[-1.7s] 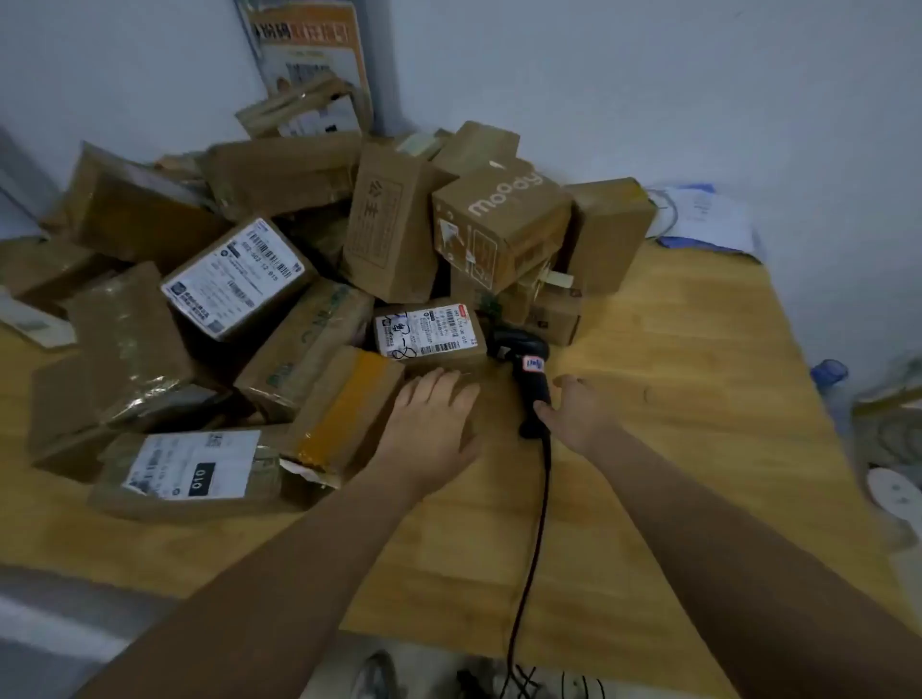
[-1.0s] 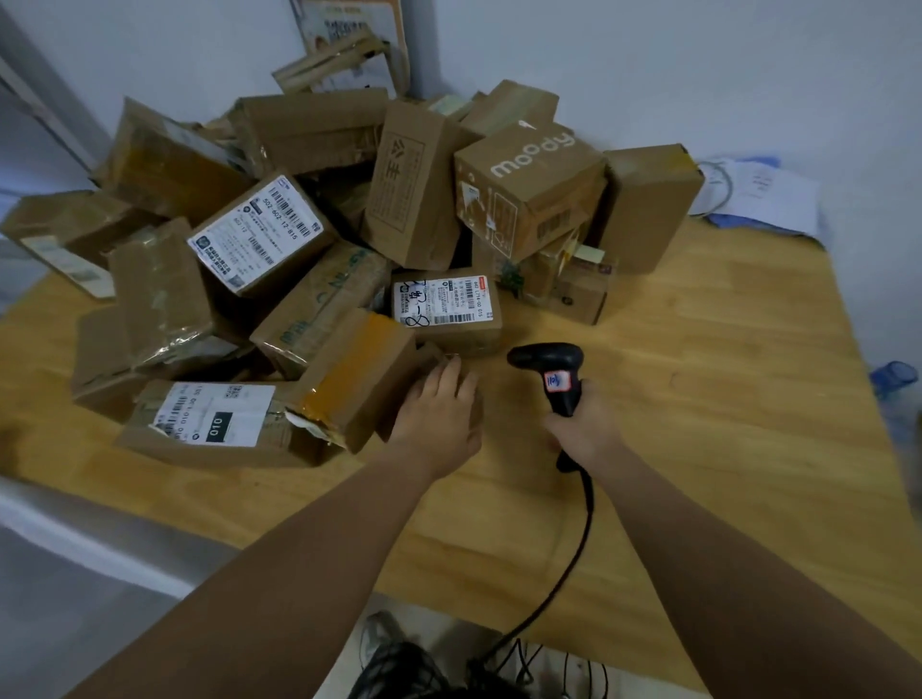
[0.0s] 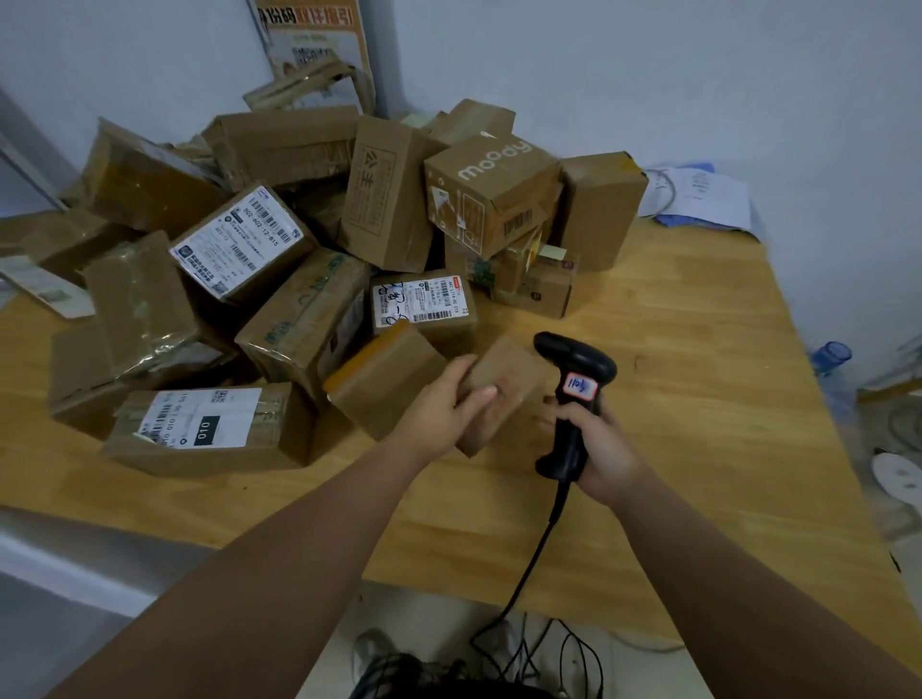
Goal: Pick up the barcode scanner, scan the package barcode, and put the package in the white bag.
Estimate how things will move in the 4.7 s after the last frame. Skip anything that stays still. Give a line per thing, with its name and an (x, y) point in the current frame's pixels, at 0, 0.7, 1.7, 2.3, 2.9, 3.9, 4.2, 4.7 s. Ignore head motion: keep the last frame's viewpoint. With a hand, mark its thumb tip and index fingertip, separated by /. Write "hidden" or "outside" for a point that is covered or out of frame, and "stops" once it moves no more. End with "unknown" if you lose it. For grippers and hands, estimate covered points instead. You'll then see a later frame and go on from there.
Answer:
black corded barcode scanner: (576, 389) (560, 338) (513, 307) (469, 349) (472, 356) (491, 381) (490, 365) (499, 322)
small cardboard box with green-marked label: (500, 392) (477, 330) (409, 288) (385, 306) (382, 312) (386, 310) (390, 316) (389, 321)
left hand: (494, 383)/(483, 354) (472, 362)/(420, 326) (404, 329)/(340, 265) (368, 339)/(310, 273) (367, 342)/(310, 277) (376, 342)/(314, 283) (375, 347)/(317, 281) (377, 353)/(317, 289)
right hand: (545, 408)/(552, 381) (523, 365)/(543, 324) (472, 320)/(481, 305) (428, 358)/(441, 380) (438, 372)/(448, 390) (462, 397)/(474, 425) (456, 383)/(463, 397) (457, 346)/(465, 351)

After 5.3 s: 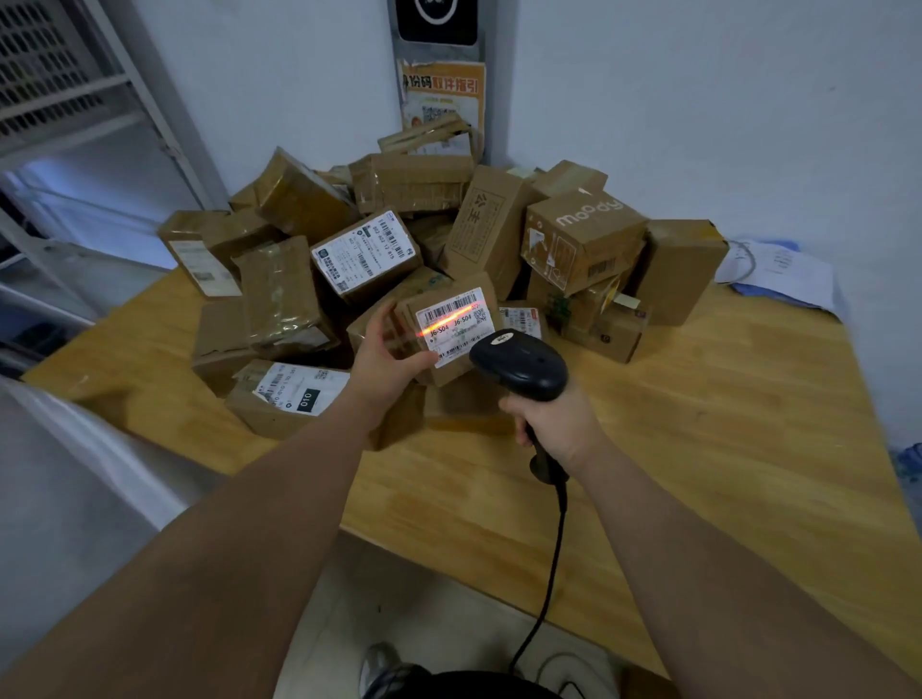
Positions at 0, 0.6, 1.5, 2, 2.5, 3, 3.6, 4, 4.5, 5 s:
black corded barcode scanner: (527, 388) (506, 374) (544, 412) (531, 399) (529, 395) (523, 394) (585, 275) (626, 236) (578, 333) (551, 411)
small cardboard box with green-marked label: (451, 329) (428, 320) (456, 349) (457, 354) (457, 352) (458, 352) (482, 247) (502, 206) (497, 325) (499, 360)
left hand: (437, 356)/(393, 301) (417, 349)/(369, 295) (448, 382)/(399, 324) (447, 389)/(404, 334) (449, 387)/(407, 332) (449, 387)/(407, 331) (464, 281)/(433, 206) (483, 243)/(446, 164) (480, 349)/(445, 298) (482, 384)/(454, 330)
right hand: (502, 402)/(514, 421) (481, 385)/(492, 407) (518, 421)/(521, 440) (508, 408)/(515, 398) (507, 408)/(513, 412) (503, 406)/(509, 413) (556, 287)/(562, 294) (588, 248)/(595, 263) (540, 340)/(542, 344) (523, 410)/(531, 432)

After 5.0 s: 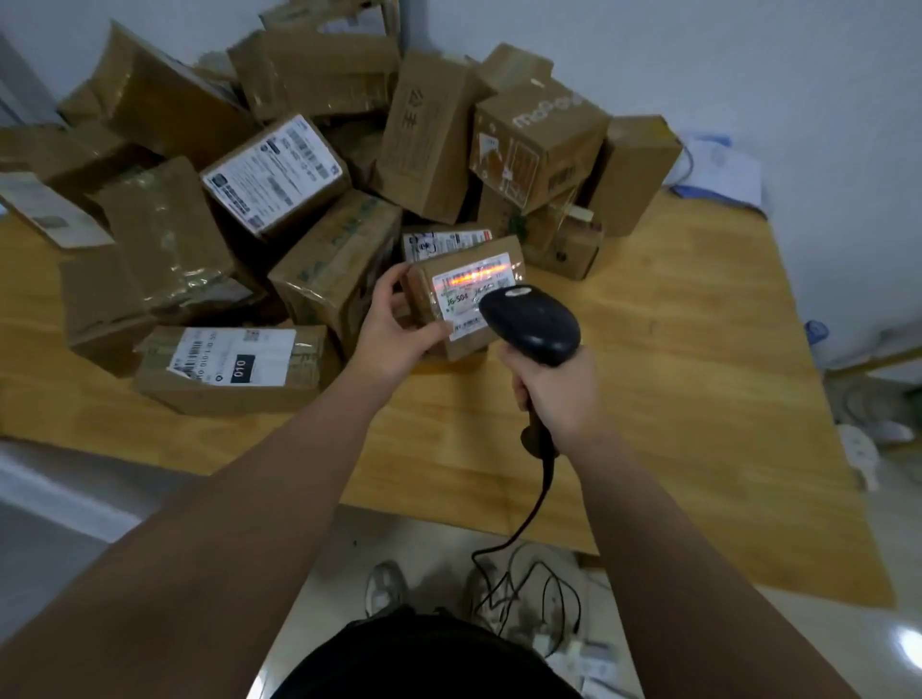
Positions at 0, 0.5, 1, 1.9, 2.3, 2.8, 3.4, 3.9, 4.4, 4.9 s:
black corded barcode scanner: (534, 349) (532, 323) (526, 321) (488, 200) (516, 203) (208, 252) (29, 529) (137, 553) (142, 481) (311, 369)
small cardboard box with green-marked label: (465, 295) (464, 283) (461, 276) (413, 260) (428, 256) (96, 292) outside (68, 604) hidden hidden
left hand: (450, 325)/(408, 265) (449, 311)/(411, 249) (448, 302)/(404, 243) (397, 285)/(343, 227) (413, 272)/(353, 227) (132, 317)/(64, 280) outside (80, 579)/(32, 569) (78, 471)/(59, 434) (176, 369)/(165, 378)
right hand: (502, 350)/(517, 374) (502, 335)/(506, 342) (497, 333)/(502, 342) (452, 223)/(458, 233) (479, 225)/(487, 236) (159, 286)/(169, 297) (9, 560)/(4, 565) (134, 583)/(140, 558) (132, 514)/(130, 534) (269, 389)/(292, 372)

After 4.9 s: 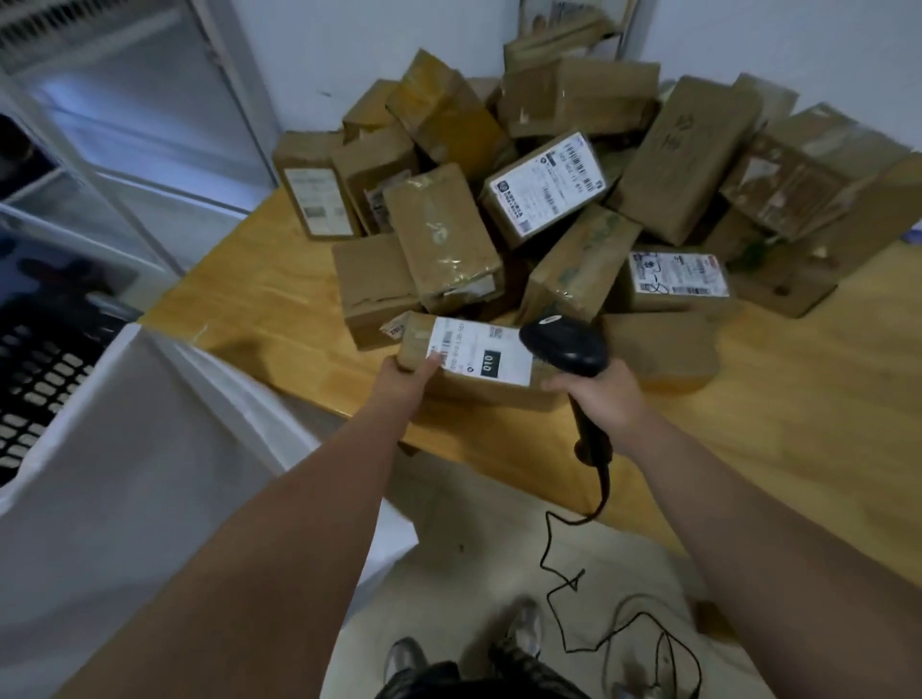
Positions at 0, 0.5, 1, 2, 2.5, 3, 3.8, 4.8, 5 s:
black corded barcode scanner: (573, 368) (558, 399) (538, 382) (551, 381) (585, 350) (560, 379) (602, 387) (308, 502) (315, 511)
long cardboard box with 010 label: (481, 360) (480, 357) (465, 374) (474, 376) (490, 351) (505, 362) (511, 413) (242, 549) (259, 547)
left hand: (438, 350)/(410, 356) (470, 332)/(410, 306) (431, 340)/(408, 302) (445, 338)/(413, 295) (474, 316)/(451, 255) (505, 323)/(459, 271) (485, 334)/(447, 315) (260, 550)/(247, 513) (275, 554)/(262, 523)
right hand: (536, 380)/(546, 368) (527, 420)/(531, 407) (512, 398)/(528, 409) (524, 399)/(544, 411) (560, 376)/(573, 387) (540, 404)/(552, 406) (574, 416)/(584, 426) (293, 523)/(298, 529) (305, 531)/(315, 536)

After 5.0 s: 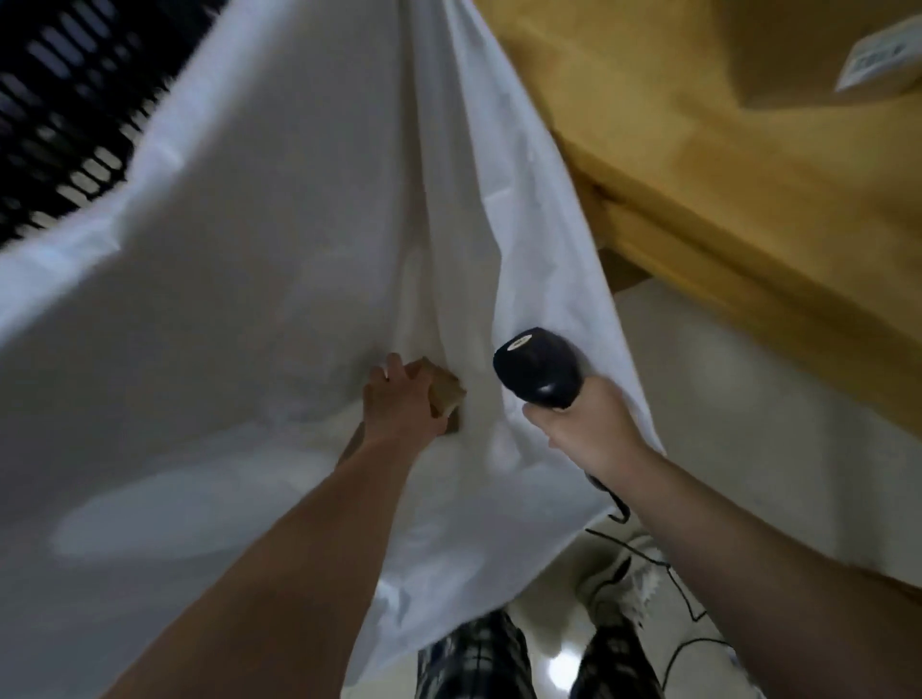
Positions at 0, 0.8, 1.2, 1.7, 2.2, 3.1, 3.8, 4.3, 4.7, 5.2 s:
black corded barcode scanner: (543, 378) outside outside outside hidden hidden hidden hidden outside (605, 388)
long cardboard box with 010 label: (429, 399) hidden hidden hidden hidden hidden hidden hidden (565, 595) hidden
flat cardboard box with green-printed tape: outside outside outside outside hidden hidden hidden hidden (822, 131) (412, 387)
left hand: (446, 412)/(426, 367) (811, 285)/(798, 199) outside outside unknown
right hand: (528, 403)/(539, 413) outside outside outside unknown

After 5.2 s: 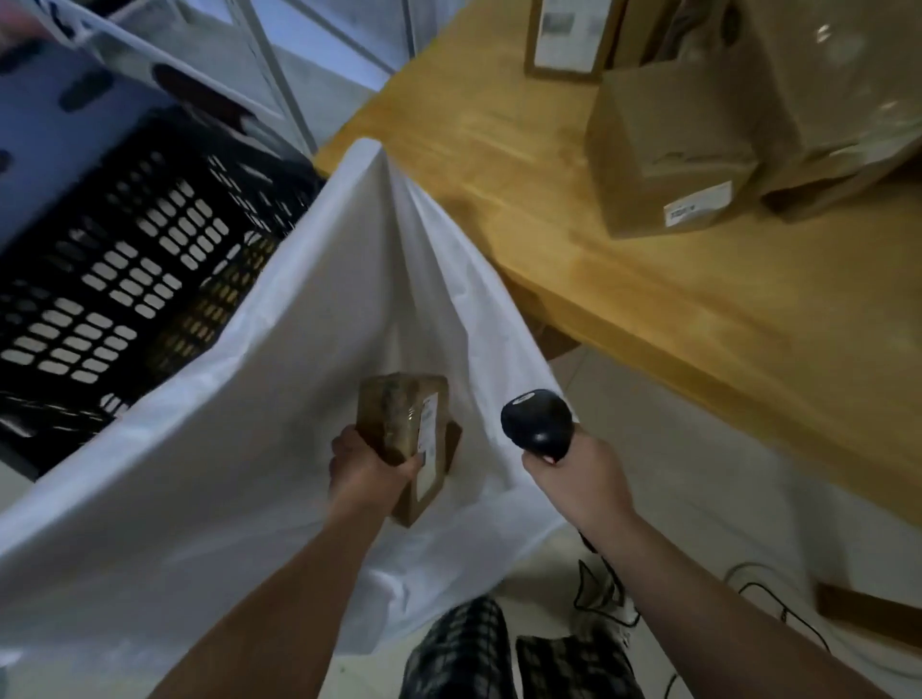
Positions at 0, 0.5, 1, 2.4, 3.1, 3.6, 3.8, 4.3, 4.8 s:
black corded barcode scanner: (542, 431) (510, 429) (652, 397) outside outside outside outside outside outside
flat cardboard box with green-printed tape: (405, 440) (421, 433) (423, 465) hidden hidden hidden hidden hidden hidden
left hand: (430, 455)/(362, 433) (437, 412)/(388, 398) (559, 401)/(529, 360) outside outside outside outside outside outside
right hand: (528, 451)/(546, 458) (504, 445)/(520, 448) (621, 434)/(648, 440) outside outside outside outside outside outside

